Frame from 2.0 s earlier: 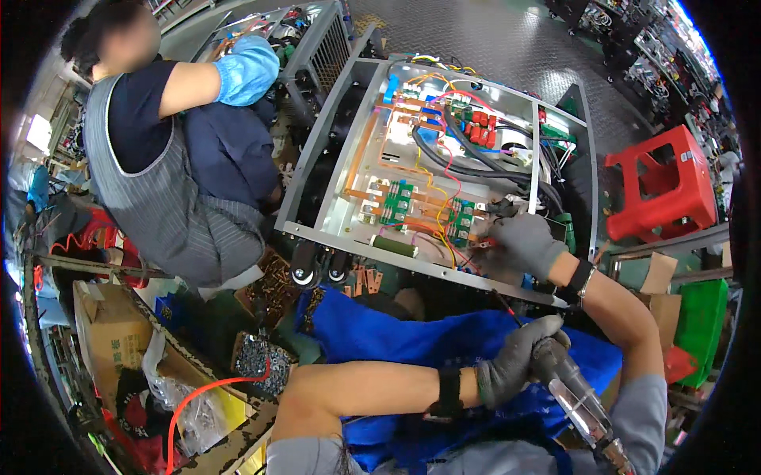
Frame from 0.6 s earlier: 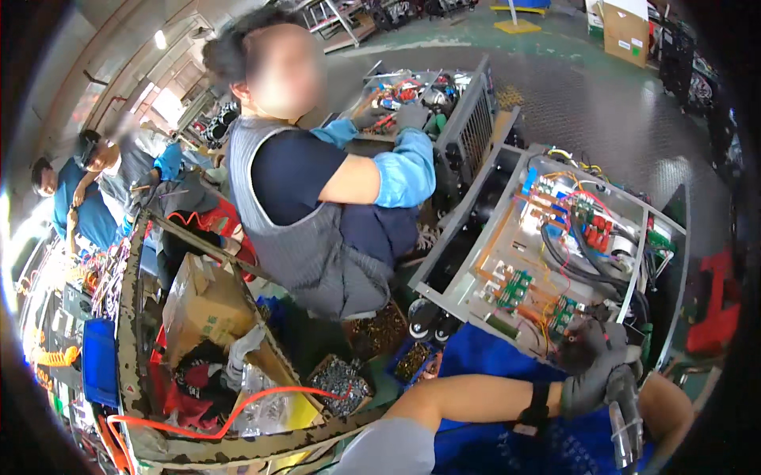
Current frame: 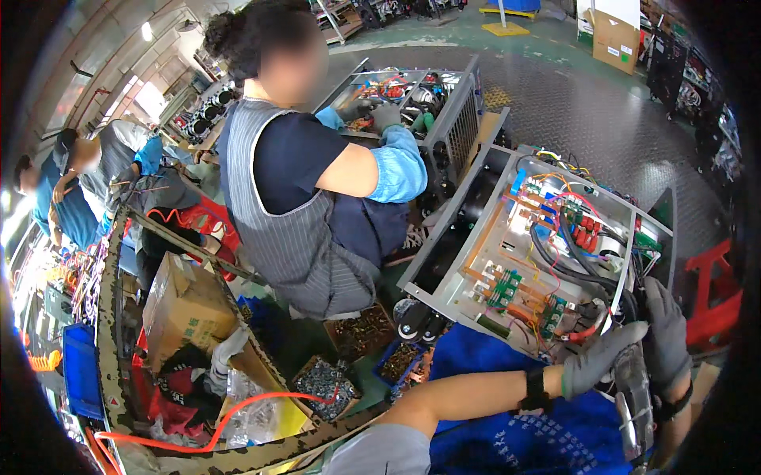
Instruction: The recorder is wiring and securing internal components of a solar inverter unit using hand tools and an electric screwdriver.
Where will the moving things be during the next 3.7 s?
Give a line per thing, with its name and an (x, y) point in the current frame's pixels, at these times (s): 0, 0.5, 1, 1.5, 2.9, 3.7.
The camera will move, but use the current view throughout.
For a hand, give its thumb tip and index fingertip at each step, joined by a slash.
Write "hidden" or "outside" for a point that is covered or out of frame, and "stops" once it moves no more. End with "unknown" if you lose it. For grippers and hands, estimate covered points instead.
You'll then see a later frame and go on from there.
grey pneumatic screwdriver: (631, 386) (628, 409) (619, 438) (582, 470) (599, 445) (605, 434)
left hand: (638, 329)/(639, 349) (637, 348)/(637, 362) (614, 388)/(631, 381) (588, 414)/(577, 435) (603, 377)/(616, 386) (605, 371)/(618, 380)
right hand: (634, 331)/(650, 280) (613, 416)/(625, 412) (612, 408)/(612, 392) (589, 295)/(588, 289) (590, 321)/(596, 315) (583, 312)/(582, 308)

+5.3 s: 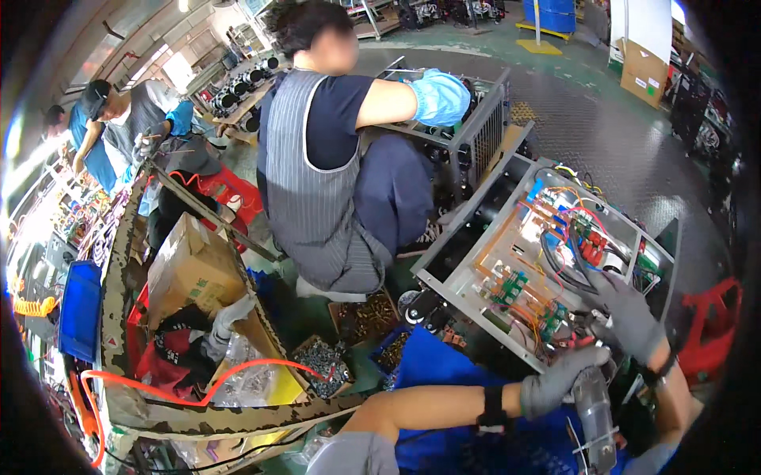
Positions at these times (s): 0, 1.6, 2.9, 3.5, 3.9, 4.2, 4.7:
grey pneumatic screwdriver: (593, 410) hidden (655, 376) (654, 361) (649, 401) (645, 456) (646, 454)
left hand: (604, 351)/(610, 361) (621, 364)/(623, 362) (594, 291)/(588, 308) (582, 319)/(581, 325) (572, 362)/(570, 365) (554, 358)/(556, 355) (550, 350)/(554, 349)

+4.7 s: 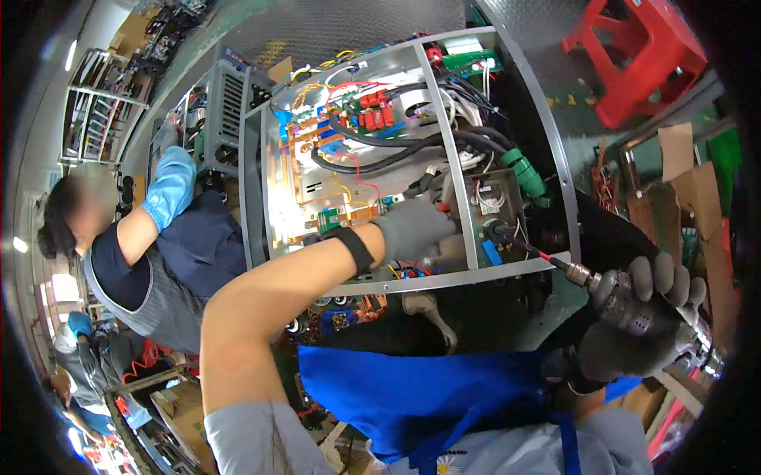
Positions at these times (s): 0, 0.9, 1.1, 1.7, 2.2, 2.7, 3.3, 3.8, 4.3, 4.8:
grey pneumatic screwdriver: (642, 311) (623, 319) (618, 326) (632, 315) (616, 284) (558, 279) (447, 311) (453, 305) (532, 274) (530, 204)
black cable with metal lug: (420, 185) (420, 185) (420, 185) (420, 185) hidden hidden hidden hidden (387, 203) (409, 193)
left hand: (429, 244)/(434, 238) (426, 243)/(427, 237) (419, 237)/(425, 232) (426, 239)/(423, 233) (446, 245)/(446, 230) (364, 211)/(388, 198) (306, 228)/(342, 214) (288, 213)/(317, 220) (339, 191)/(360, 204) (376, 183)/(394, 189)
right hand: (688, 341)/(680, 297) (665, 345)/(671, 297) (658, 359)/(667, 308) (659, 342)/(669, 277) (656, 262)/(642, 272) (613, 311)/(641, 198) (568, 369)/(599, 313) (589, 360)/(533, 322) (623, 310)/(648, 201) (583, 182)/(568, 101)

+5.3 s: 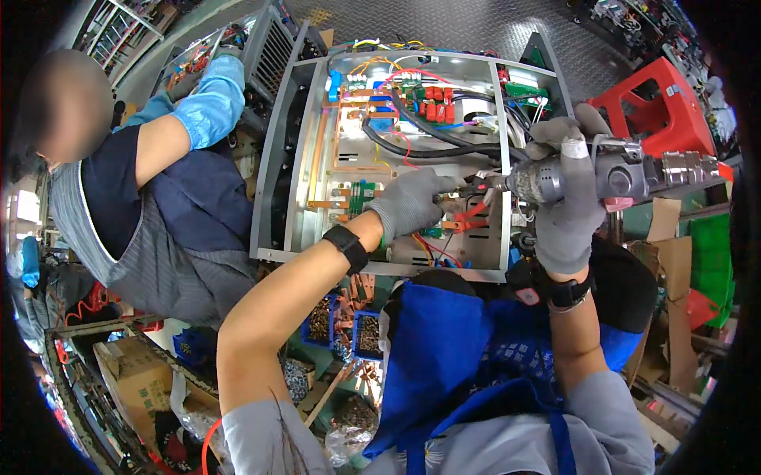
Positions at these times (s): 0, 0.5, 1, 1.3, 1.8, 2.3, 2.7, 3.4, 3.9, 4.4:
grey pneumatic screwdriver: (577, 178) (561, 173) (550, 186) (541, 185) (537, 179) (527, 164) (540, 182) (551, 221) (549, 220) (551, 189)
black cable with metal lug: (464, 191) (466, 190) (468, 190) (467, 189) (470, 182) (468, 184) (481, 181) stops
left hand: (442, 206)/(455, 185) (439, 207)/(449, 187) (447, 198)/(449, 195) (446, 195)/(446, 192) (459, 203)/(458, 196) (449, 171)/(446, 166) (464, 183)/(454, 172) (464, 180)/(455, 169) (466, 194)/(454, 192) (468, 191)/(456, 189)
right hand: (574, 137)/(573, 109) (544, 136)/(553, 105) (532, 153)/(542, 120) (508, 152)/(526, 124) (505, 152)/(514, 138) (487, 150)/(506, 117) (503, 167)/(543, 127) (513, 195)/(539, 187) (512, 197)/(538, 183) (519, 166)/(541, 141)

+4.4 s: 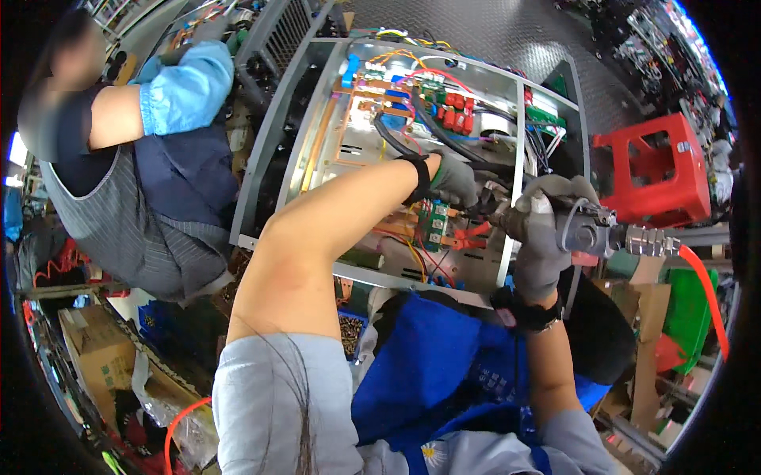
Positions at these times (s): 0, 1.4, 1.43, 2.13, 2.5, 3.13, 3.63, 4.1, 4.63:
grey pneumatic screwdriver: (565, 228) (537, 202) (537, 201) (544, 198) (537, 177) (562, 172) (560, 200) (558, 204) (577, 200)
left hand: (470, 207)/(458, 203) (475, 209)/(469, 209) (475, 209)/(468, 209) (458, 165)/(454, 174) (427, 165)/(422, 176) (308, 347)/(310, 330) (427, 197)/(425, 186) (438, 173)/(442, 169) (262, 287)/(255, 277)
right hand: (538, 199)/(565, 178) (489, 190)/(498, 169) (488, 189)/(497, 168) (508, 203)/(512, 175) (514, 171)/(525, 156) (564, 178)/(536, 153) (530, 183)/(545, 170) (522, 184)/(544, 165) (545, 188)/(546, 170)

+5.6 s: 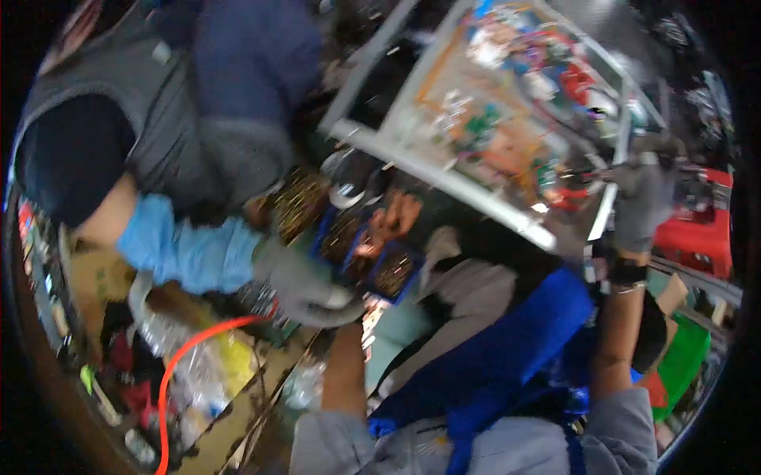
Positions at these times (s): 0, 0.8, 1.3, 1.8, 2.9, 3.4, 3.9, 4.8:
grey pneumatic screwdriver: (654, 184) (661, 192) (652, 186) (648, 187) (652, 202) (650, 206) (659, 198) (645, 177)
left hand: (356, 284)/(351, 279) (346, 290)/(341, 289) (381, 308)/(381, 303) (574, 146)/(583, 142) (543, 159)/(543, 163) (547, 166)/(547, 163) (545, 35)/(541, 37) (361, 287)/(357, 291)
right hand: (637, 161)/(645, 142) (637, 156)/(641, 138) (629, 158)/(638, 146) (629, 162)/(643, 149) (626, 172)/(637, 159) (624, 172)/(639, 155) (641, 172)/(643, 154) (636, 163)/(638, 144)

